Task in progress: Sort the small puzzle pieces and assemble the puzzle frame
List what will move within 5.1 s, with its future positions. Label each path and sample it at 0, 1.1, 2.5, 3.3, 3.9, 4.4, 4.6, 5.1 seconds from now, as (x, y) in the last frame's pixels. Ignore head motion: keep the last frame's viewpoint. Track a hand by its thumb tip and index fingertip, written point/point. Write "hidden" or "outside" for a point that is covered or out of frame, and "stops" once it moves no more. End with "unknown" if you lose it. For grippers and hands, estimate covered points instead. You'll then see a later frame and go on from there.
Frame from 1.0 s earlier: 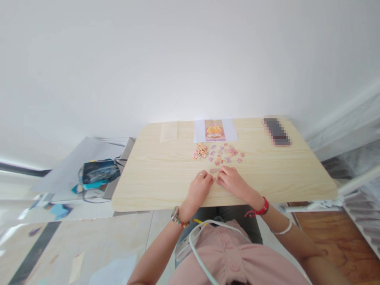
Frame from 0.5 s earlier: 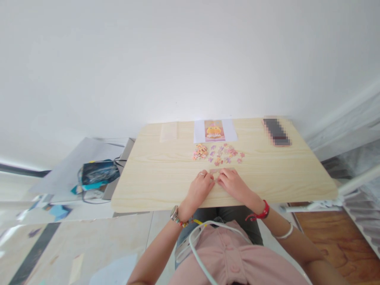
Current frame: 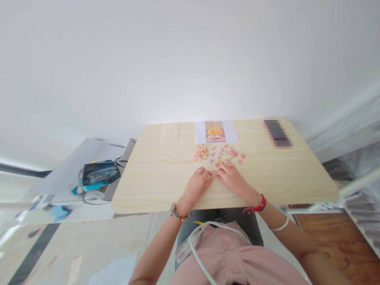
small dusty-pink puzzle piece: hidden hidden (226, 149) (216, 176) (213, 180) (214, 180) (213, 180) hidden
right hand: (218, 175)/(218, 177) (226, 169)/(223, 169) (226, 155)/(226, 154) (216, 184)/(217, 180) (213, 181)/(216, 178) (213, 182)/(214, 177) (214, 182)/(212, 177) (228, 175)/(225, 173)

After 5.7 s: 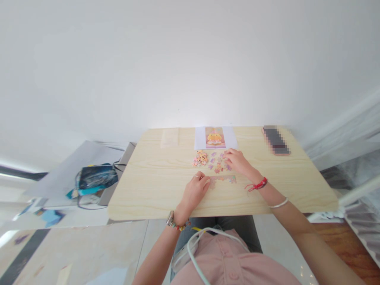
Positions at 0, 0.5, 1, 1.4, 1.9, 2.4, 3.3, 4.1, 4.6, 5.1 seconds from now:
small mauve puzzle piece: hidden (221, 159) (219, 165) (220, 168) (222, 171) (224, 173) (233, 184) stops
left hand: (207, 183)/(210, 181) (208, 183)/(210, 180) (218, 167)/(218, 170) (217, 173)/(216, 177) (219, 170)/(218, 175) (223, 175)/(223, 180) (229, 186)/(229, 187) (229, 187)/(230, 188) (229, 187)/(230, 188) (226, 184)/(227, 182)
right hand: (226, 161)/(223, 160) (222, 160)/(222, 160) (221, 166)/(221, 163) (225, 168)/(223, 169) (227, 175)/(227, 177) (228, 178)/(226, 178) (237, 186)/(234, 186) (236, 187)/(234, 186) (237, 187)/(235, 188) (242, 173)/(239, 173)

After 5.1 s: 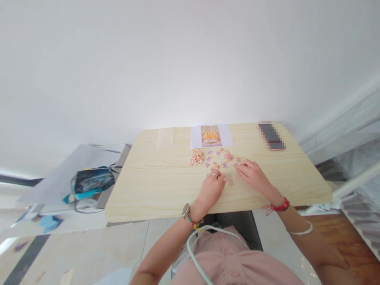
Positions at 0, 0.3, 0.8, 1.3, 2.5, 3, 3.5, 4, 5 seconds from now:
small purple-pink puzzle piece: hidden hidden hidden hidden (224, 165) (224, 165) (222, 164) (230, 176) (232, 186)
left hand: (223, 182)/(224, 180) (207, 179)/(208, 175) (202, 181)/(203, 176) (202, 181)/(204, 177) (201, 181)/(204, 177) (204, 182)/(206, 178) (206, 182)/(207, 179) (227, 180)/(226, 177) (228, 189)/(226, 188)
right hand: (238, 171)/(235, 171) (230, 153)/(231, 155) (231, 152)/(231, 156) (230, 153)/(231, 158) (230, 166)/(228, 164) (228, 166)/(228, 166) (225, 163)/(225, 162) (232, 178)/(233, 178) (234, 188)/(234, 189)

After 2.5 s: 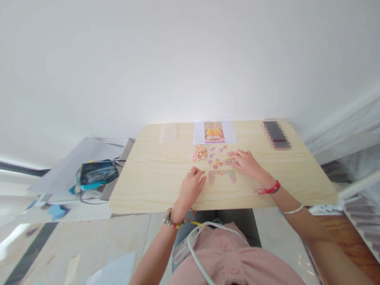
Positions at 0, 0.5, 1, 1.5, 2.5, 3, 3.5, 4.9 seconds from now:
small purple-pink puzzle piece: (226, 162) (226, 162) (224, 161) (233, 174) (233, 183) stops
left hand: (203, 177)/(206, 173) (206, 178)/(207, 174) (207, 179)/(209, 175) (229, 177)/(228, 174) (229, 186)/(228, 186) (229, 186)/(229, 188) (228, 187)/(228, 187) (215, 167)/(216, 164)
right hand: (232, 164)/(231, 161) (230, 164)/(230, 163) (227, 161)/(228, 159) (234, 175)/(235, 176) (236, 185)/(236, 186) (237, 186)/(236, 188) (238, 180)/(236, 182) (226, 162)/(226, 162)

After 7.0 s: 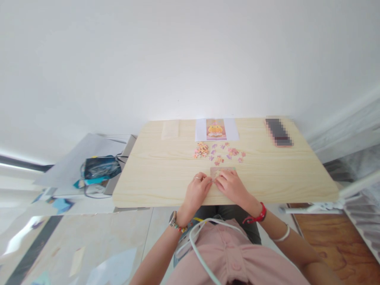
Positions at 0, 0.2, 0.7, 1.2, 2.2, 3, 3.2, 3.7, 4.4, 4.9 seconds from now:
small rose-pink puzzle piece: (240, 160) (240, 160) (240, 160) (240, 160) (239, 162) (235, 184) stops
left hand: (210, 183)/(212, 181) (210, 183)/(212, 182) (210, 183)/(212, 183) (211, 182)/(212, 182) (209, 176)/(210, 172) (230, 186)/(231, 186) (230, 186)/(230, 186) (231, 186)/(230, 187) (227, 185)/(227, 185) (207, 179)/(209, 176)
right hand: (216, 182)/(218, 184) (216, 181)/(216, 184) (217, 181)/(217, 184) (226, 173)/(224, 175) (241, 165)/(240, 165) (236, 185)/(237, 186) (236, 185)/(238, 187) (236, 185)/(237, 187) (243, 171)/(241, 173) (229, 146)/(229, 147)

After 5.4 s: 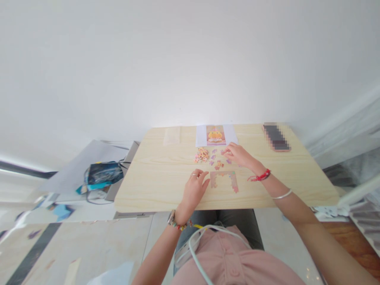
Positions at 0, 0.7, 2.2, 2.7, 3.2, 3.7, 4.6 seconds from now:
small coral-pink puzzle piece: (223, 153) (214, 190) stops
small pink patterned puzzle piece: (240, 164) (240, 164) (240, 164) (238, 164) (224, 180) (218, 196) (231, 170)
left hand: (207, 179)/(208, 173) (212, 191)/(211, 192) (212, 183)/(213, 182) (217, 179)/(220, 177) (223, 185)/(224, 182) (216, 199)/(218, 193) (230, 172)/(229, 172)
right hand: (225, 155)/(224, 155) (216, 190)/(217, 191) (239, 173)/(235, 174) (240, 166)/(240, 168) (227, 186)/(227, 185) (221, 199)/(221, 197) (234, 173)/(234, 173)

